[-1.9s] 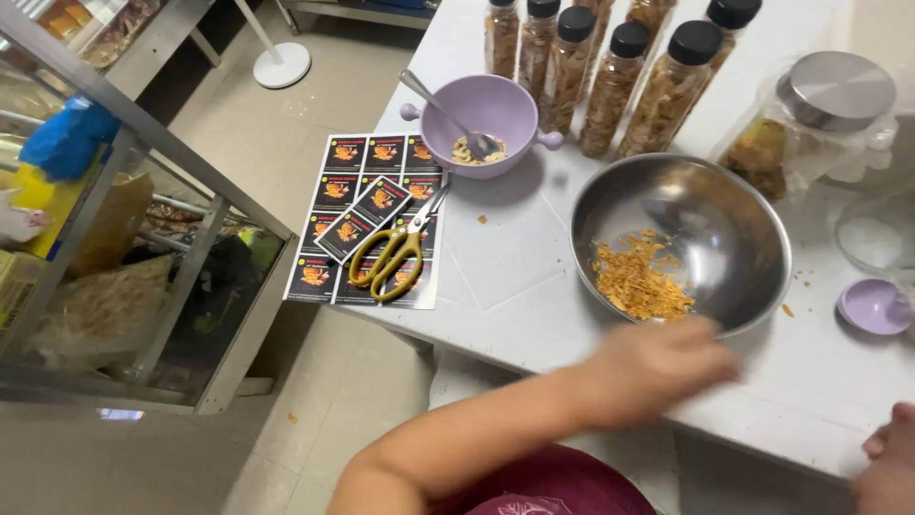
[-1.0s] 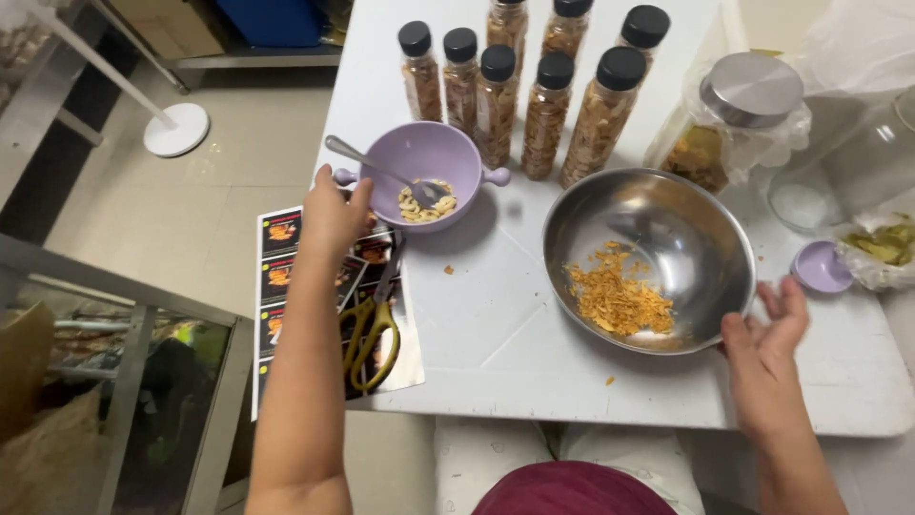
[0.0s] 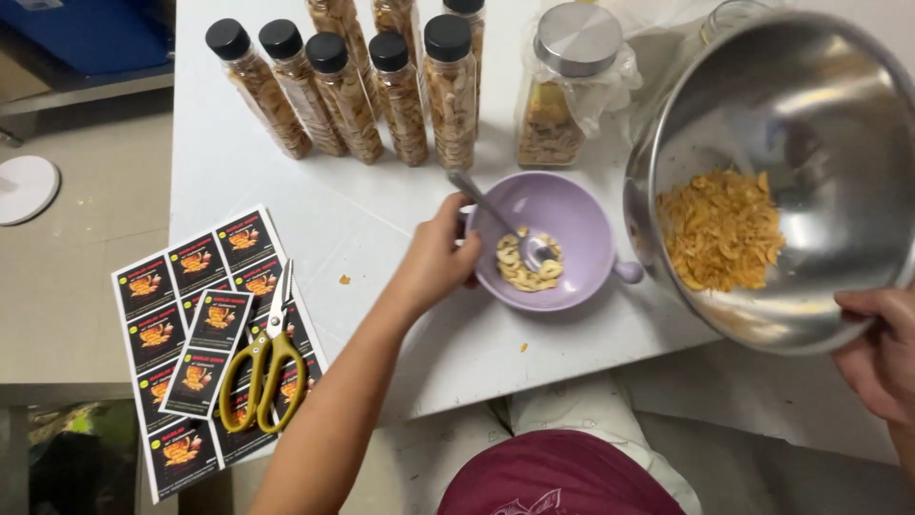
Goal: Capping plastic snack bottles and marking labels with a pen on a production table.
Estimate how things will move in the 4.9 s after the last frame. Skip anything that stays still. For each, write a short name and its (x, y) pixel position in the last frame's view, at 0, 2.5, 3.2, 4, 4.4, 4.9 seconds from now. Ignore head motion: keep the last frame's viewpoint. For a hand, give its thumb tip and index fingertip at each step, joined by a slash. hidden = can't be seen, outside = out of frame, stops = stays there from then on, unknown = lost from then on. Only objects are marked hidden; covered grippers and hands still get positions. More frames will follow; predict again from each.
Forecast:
purple two-handled bowl with spoon: (540, 242) (600, 241) (618, 237) stops
black-capped snack bottle: (452, 94) (452, 94) (448, 113) (435, 312) (296, 422) (293, 459)
right hand: (839, 296)/(834, 233) (526, 295)/(513, 270) (555, 321)/(553, 306) (420, 353)/(415, 317) (437, 281)/(447, 229) (365, 354)/(353, 300)

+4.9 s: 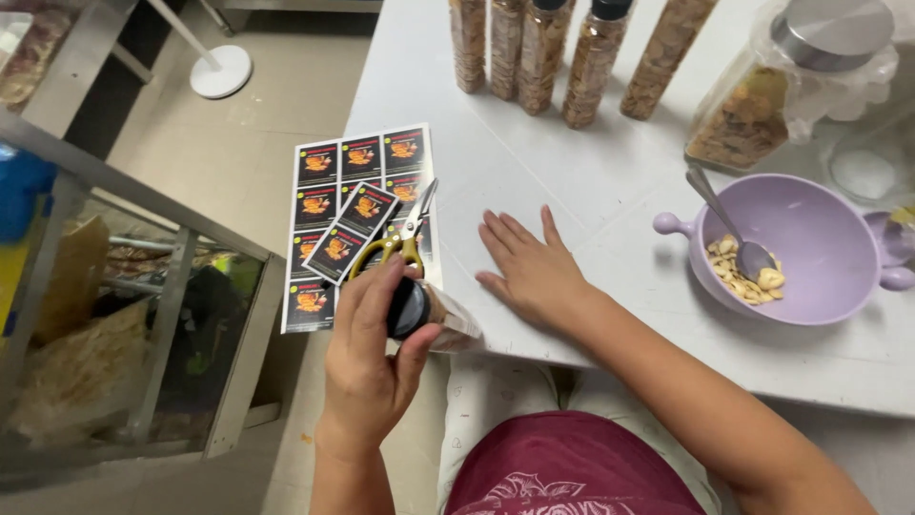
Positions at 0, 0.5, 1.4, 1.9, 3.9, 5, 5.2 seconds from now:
black-capped snack bottle: (432, 315) (518, 284) (623, 260) (624, 264) (621, 250) hidden hidden
left hand: (430, 328)/(395, 266) (525, 295)/(501, 227) (628, 272)/(626, 200) (625, 271)/(625, 200) (640, 237)/(633, 162) (631, 194)/(587, 205) (637, 196)/(592, 203)
right hand: (480, 277)/(483, 228) (669, 355)/(663, 311) (686, 395)/(672, 387) (773, 392)/(766, 372) unknown

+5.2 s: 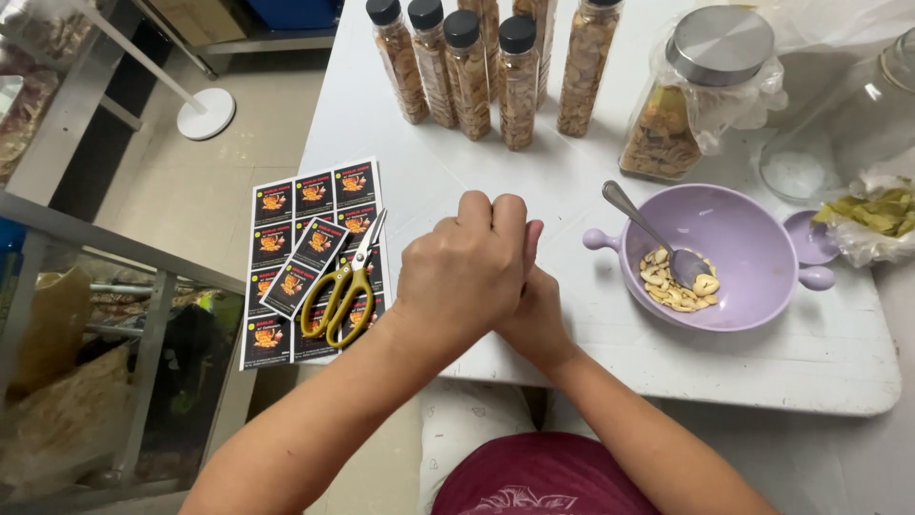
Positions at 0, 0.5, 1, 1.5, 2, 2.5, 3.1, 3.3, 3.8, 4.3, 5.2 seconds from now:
black-capped snack bottle: hidden (480, 264) (497, 283) (531, 376) (522, 292) (527, 312) (516, 329) (525, 285) (522, 394) (464, 247) (411, 126)
black-capped snack bottle: (586, 66) (586, 66) (586, 66) (586, 66) (586, 66) (586, 66) (586, 66) (586, 66) (586, 66) (586, 66) (554, 152)
left hand: (532, 223)/(497, 231) (478, 200)/(450, 180) (482, 228)/(462, 215) (483, 279)/(498, 270) (509, 190)/(485, 216) (503, 200)/(496, 218) (514, 256)/(495, 250) (507, 217)/(470, 217) (510, 320)/(483, 319) (467, 186)/(456, 167) (451, 139)/(429, 72)
right hand: (469, 309)/(498, 269) (475, 356)/(481, 303) (488, 351)/(503, 297) (586, 450)/(478, 402) (531, 378)/(510, 313) (543, 400)/(503, 340) (507, 428)/(491, 365) (541, 353)/(540, 274) (511, 462)/(503, 419) (504, 318)/(522, 216) (536, 176)/(565, 36)

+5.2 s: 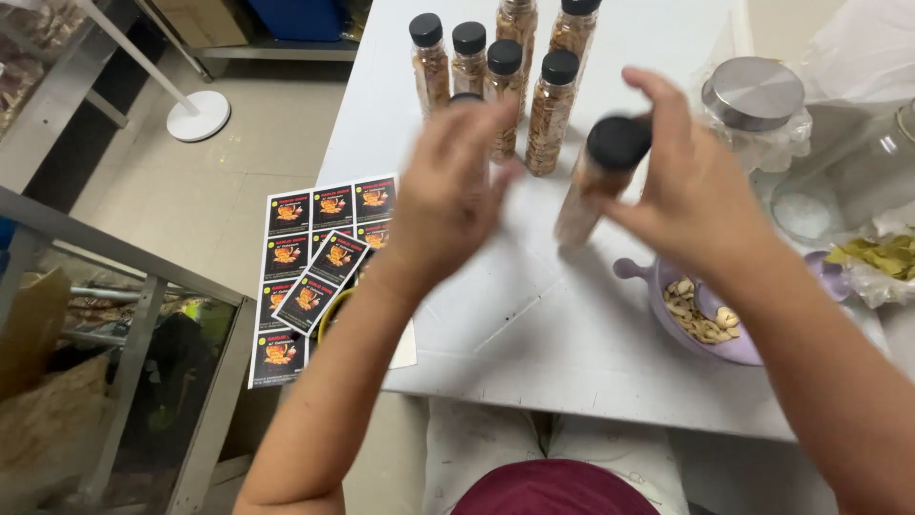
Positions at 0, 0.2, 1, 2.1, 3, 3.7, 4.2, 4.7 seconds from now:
black-capped snack bottle: (596, 183) (580, 268) (534, 301) (565, 417) (558, 337) (551, 409) (553, 332) (529, 431)
left hand: (515, 167)/(506, 101) (598, 293)/(597, 211) (511, 262)/(527, 205) (517, 302)/(567, 280) (534, 255)/(508, 250) (523, 327)/(529, 329) (501, 269)/(511, 271) (624, 436)/(622, 426)
right hand: (584, 206)/(628, 75) (563, 297)/(612, 160) (518, 354)/(544, 304) (578, 481)/(520, 441) (550, 408)/(558, 343) (539, 496)/(521, 390) (570, 385)/(593, 324) (550, 406)/(562, 389)

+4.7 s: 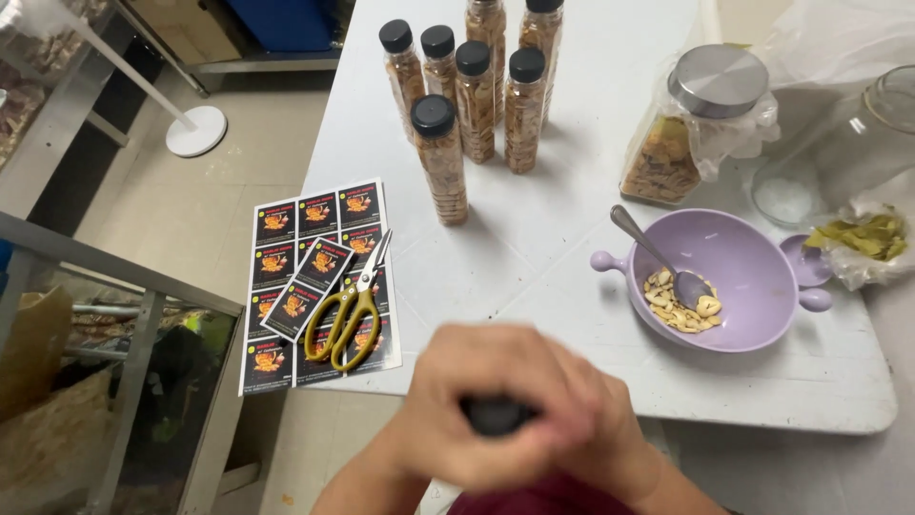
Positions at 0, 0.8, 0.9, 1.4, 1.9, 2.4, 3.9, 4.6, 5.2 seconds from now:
black-capped snack bottle: (503, 422) (544, 288) (552, 289) (601, 391) (583, 322) (509, 250) (439, 156) stops
black-capped snack bottle: (540, 36) (540, 36) (540, 36) (540, 36) (540, 36) (540, 36) (511, 268) (509, 273) (506, 324)
left hand: (576, 420)/(575, 410) (562, 332)/(538, 244) (579, 345)/(550, 288) (544, 493)/(632, 447) (582, 411)/(592, 361) (523, 298)/(492, 261) (457, 269)/(451, 203) (507, 243)/(498, 200) (452, 223)/(515, 222)
right hand: (537, 400)/(547, 382) (514, 362)/(544, 304) (517, 370)/(534, 295) (662, 340)/(627, 266) (573, 253)/(588, 235) (480, 204)/(493, 176) (500, 276)/(519, 174) (496, 308)/(517, 258) (496, 402)/(489, 337)

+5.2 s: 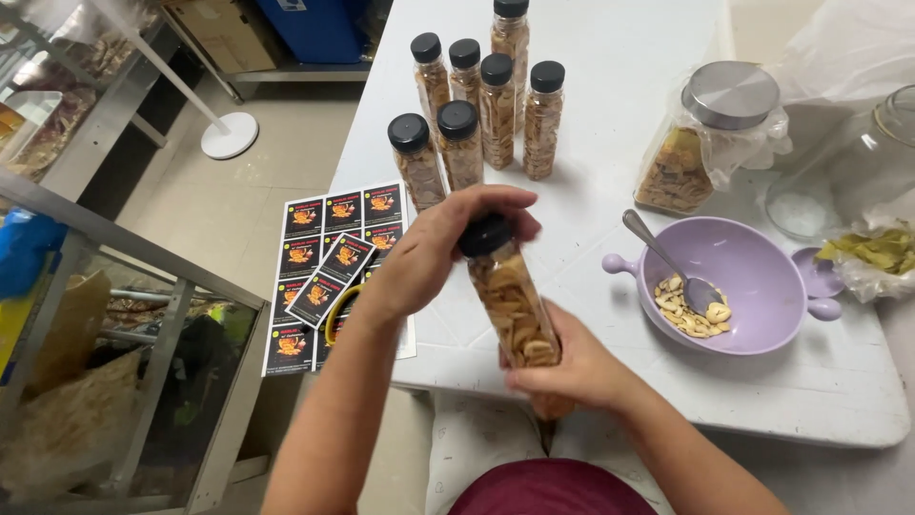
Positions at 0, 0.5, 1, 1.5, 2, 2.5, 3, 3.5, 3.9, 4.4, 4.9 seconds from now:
black-capped snack bottle: (518, 312) (534, 353) (555, 355) (528, 308) (528, 184) (519, 171) stops
black-capped snack bottle: (510, 43) (510, 43) (510, 43) (510, 43) (510, 43) (510, 43) (511, 41) (545, 142) (589, 273) (583, 315) (583, 308)
left hand: (471, 208)/(529, 213) (522, 273)/(500, 281) (544, 277)/(524, 277) (441, 208)/(446, 192) (336, 161)/(324, 105) (454, 250)/(411, 180) (443, 319)/(413, 269) (542, 276)/(508, 193) (572, 365)/(545, 280) (551, 373)/(582, 340) (547, 371)/(580, 335)
right hand: (505, 389)/(501, 329) (523, 413)/(521, 338) (536, 416)/(548, 345) (535, 372)/(508, 326) (501, 213)/(540, 188) (552, 94)/(592, 63) (501, 39)/outside unknown

